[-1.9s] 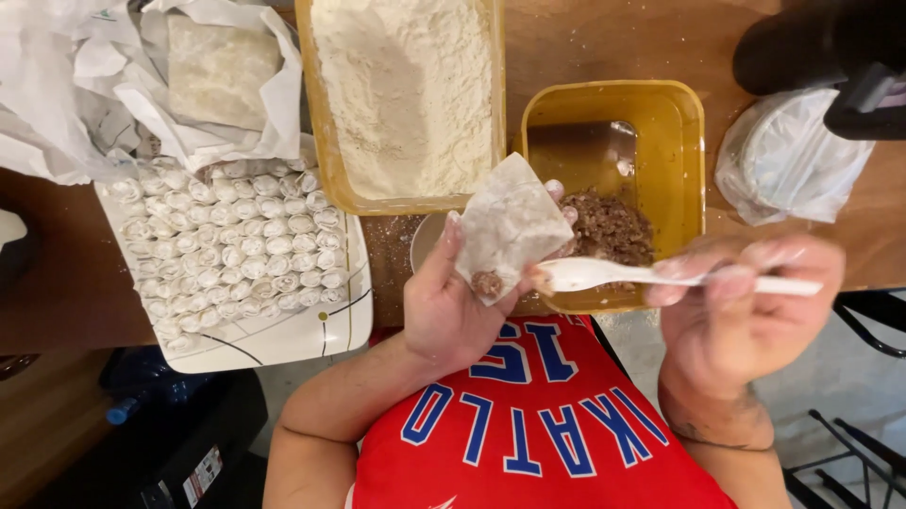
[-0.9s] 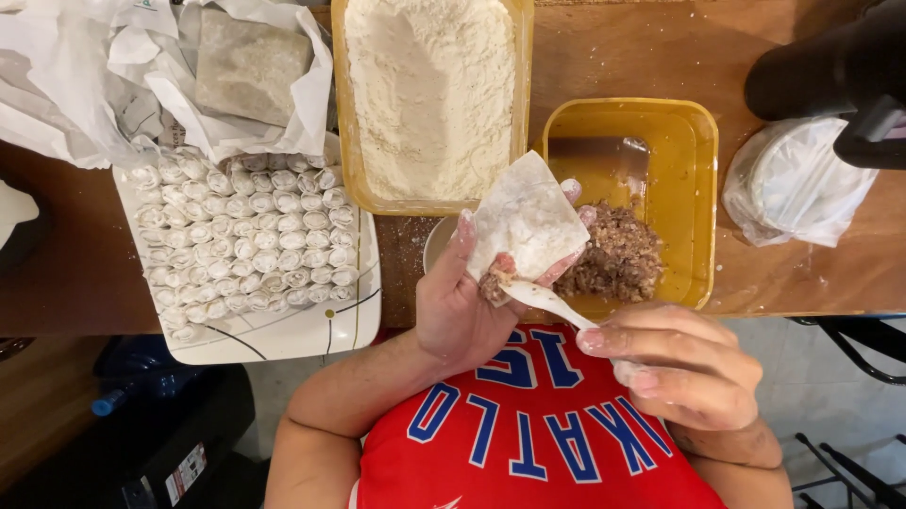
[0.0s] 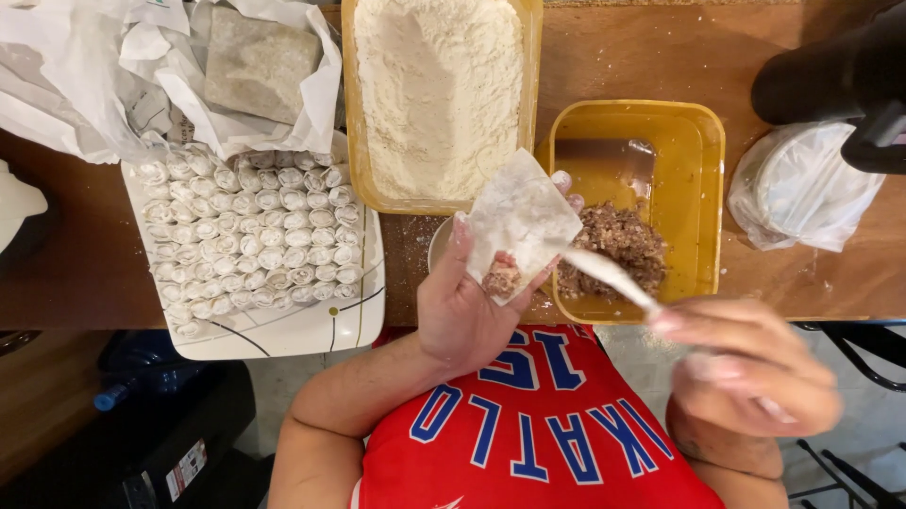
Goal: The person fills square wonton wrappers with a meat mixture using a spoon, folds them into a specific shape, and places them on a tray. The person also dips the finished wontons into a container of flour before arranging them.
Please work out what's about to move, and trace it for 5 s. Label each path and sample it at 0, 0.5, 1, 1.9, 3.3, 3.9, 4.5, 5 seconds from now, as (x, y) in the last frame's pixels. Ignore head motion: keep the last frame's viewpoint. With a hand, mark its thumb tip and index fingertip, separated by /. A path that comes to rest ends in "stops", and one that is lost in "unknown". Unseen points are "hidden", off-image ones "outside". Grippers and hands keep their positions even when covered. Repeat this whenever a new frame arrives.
white plastic spoon: (655, 308) (631, 308) (626, 316) (626, 316) (626, 316) (626, 316) (626, 316) hidden
wonton wrapper with meat filling: (520, 226) (512, 219) (549, 237) (548, 247) (530, 266) (556, 238) (547, 229) (545, 237)
left hand: (466, 227)/(515, 197) (455, 218)/(518, 160) (508, 243)/(588, 206) (511, 251)/(576, 222) (422, 233)/(547, 160) (533, 234)/(578, 181) (515, 233)/(579, 197) (465, 237)/(581, 200)
right hand: (668, 382)/(701, 371) (629, 397)/(617, 316) (565, 336)/(546, 326) (584, 289)/(584, 268) (592, 261)/(609, 210) (602, 239)/(629, 191) (547, 296)/(549, 260) (567, 287)/(552, 260)

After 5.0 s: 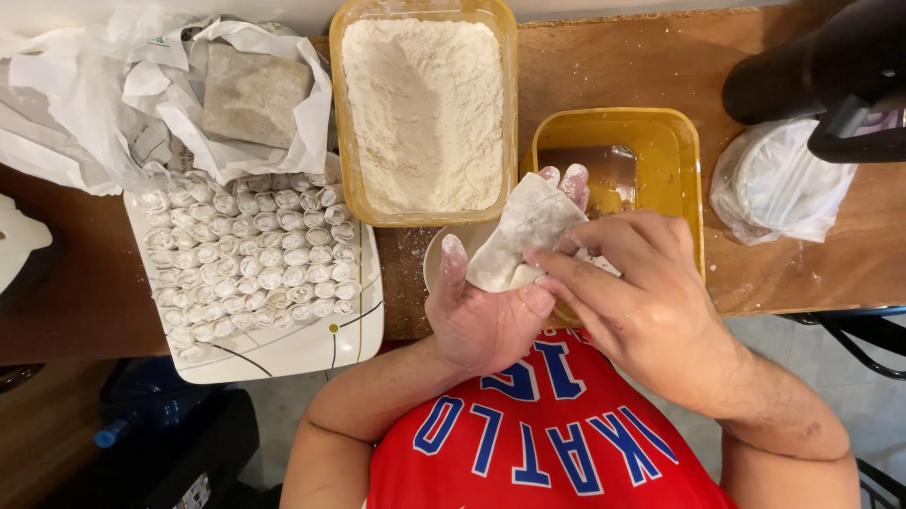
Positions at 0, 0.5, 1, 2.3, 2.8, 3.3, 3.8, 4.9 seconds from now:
wonton wrapper with meat filling: (527, 238) (529, 237) (523, 240) (524, 257) (524, 260) (549, 283) (572, 264) (558, 274)
left hand: (452, 242)/(560, 202) (480, 240)/(555, 203) (431, 238)/(560, 175) (435, 253)/(558, 186) (460, 298)/(559, 193) (549, 298)/(556, 213) (536, 282)/(524, 234) (532, 290)/(502, 233)
right hand: (551, 283)/(534, 259) (537, 282)/(543, 260) (549, 271)/(541, 257) (564, 276)/(547, 262) (562, 270)/(544, 250) (567, 289)/(607, 243) (604, 256)/(637, 223) (583, 275)/(631, 287)

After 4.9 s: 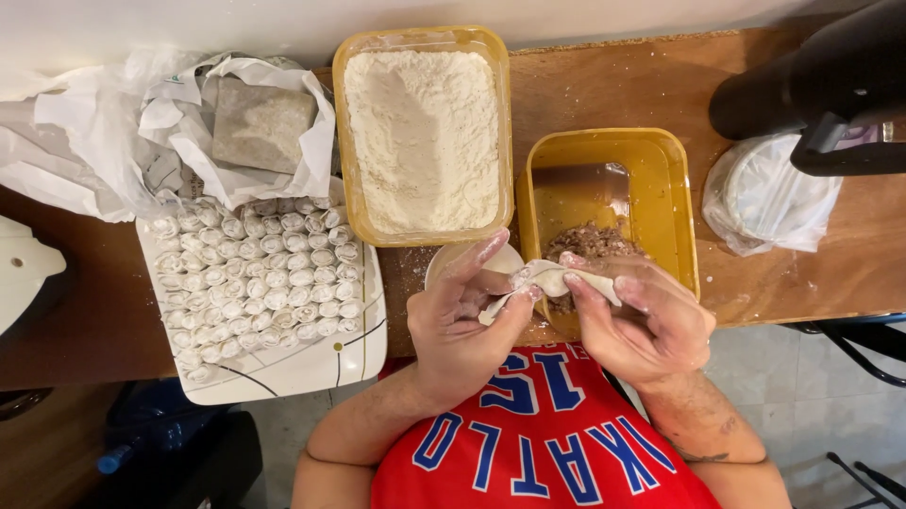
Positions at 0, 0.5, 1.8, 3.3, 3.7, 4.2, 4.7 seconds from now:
wonton wrapper with meat filling: (549, 281) (564, 293) (548, 295) (536, 337) (559, 345) (547, 359) (551, 377)
left hand: (525, 297)/(495, 243) (504, 306)/(478, 278) (550, 330)/(496, 261) (530, 328)/(516, 278) (553, 364)/(526, 276) (540, 369)/(521, 322) (539, 381)/(507, 320)
right hand: (574, 282)/(618, 291) (680, 309)/(637, 242) (569, 301)/(582, 258) (548, 360)/(567, 303) (585, 361)/(585, 304) (558, 388)/(579, 334) (559, 407)/(583, 346)

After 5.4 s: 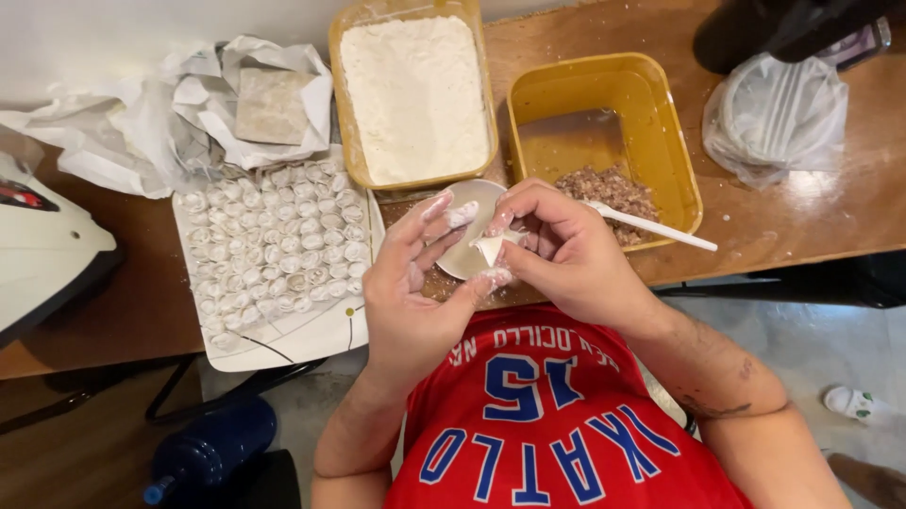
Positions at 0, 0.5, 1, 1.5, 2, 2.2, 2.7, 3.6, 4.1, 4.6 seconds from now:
wonton wrapper with meat filling: (498, 245) (397, 230) (381, 232) (412, 258) (436, 264) (444, 257) (444, 256) (442, 257) (445, 221) (417, 127)
left hand: (497, 276)/(441, 202) (410, 248)/(346, 197) (377, 244)/(325, 202) (437, 281)/(367, 206) (452, 282)/(380, 205) (459, 284)/(393, 208) (462, 276)/(414, 209) (458, 268)/(446, 228) (453, 237)/(444, 195) (426, 127)/(424, 121)
right hand: (495, 244)/(493, 233) (443, 249)/(444, 236) (431, 270)/(439, 255) (494, 303)/(474, 270) (494, 299)/(482, 279) (468, 229)/(477, 199) (471, 262)/(494, 215) (479, 337)/(472, 309) (765, 262)/(766, 274) outside/(895, 171)

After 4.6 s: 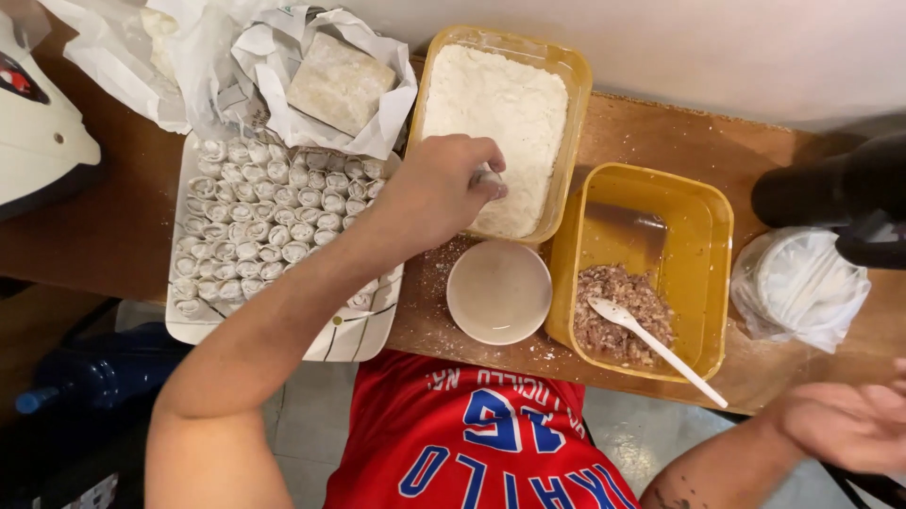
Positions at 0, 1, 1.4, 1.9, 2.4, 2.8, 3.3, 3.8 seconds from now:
wonton wrapper with meat filling: (490, 180) hidden hidden hidden hidden hidden hidden (509, 110)
left hand: (501, 186)/(498, 175) (488, 172)/(519, 109) (496, 136)/(505, 95) (477, 115)/(499, 113) (470, 78)/(505, 67) (501, 98)/(504, 88) (447, 129)/(479, 115) (498, 122)/(513, 104)
right hand: outside (854, 350)/(852, 337) (850, 343)/(842, 334) (848, 342)/(843, 336) (852, 346)/(847, 340) (854, 344)/(844, 335) (841, 344)/(831, 331) (841, 347)/(831, 331)

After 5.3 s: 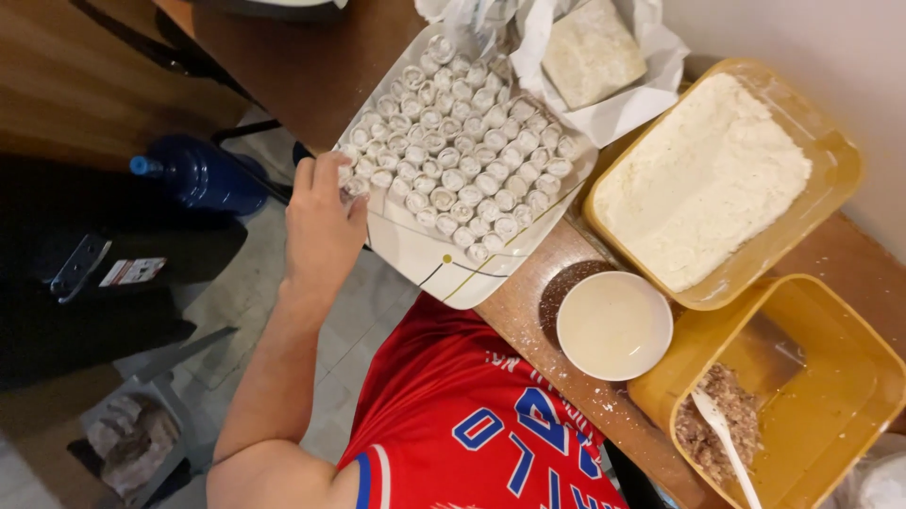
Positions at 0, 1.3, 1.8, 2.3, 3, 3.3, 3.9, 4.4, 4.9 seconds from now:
square wonton wrapper with a small hole: (592, 54) (592, 54) (622, 51) (628, 19) (590, 63) (653, 103) outside (876, 388) (802, 343)
left hand: (362, 195)/(346, 163) (594, 111)/(582, 102) (600, 86)/(602, 88) outside (586, 37)/outside (648, 83)/(704, 37) (899, 436)/outside (787, 297)/(836, 295) (734, 331)/(792, 315)

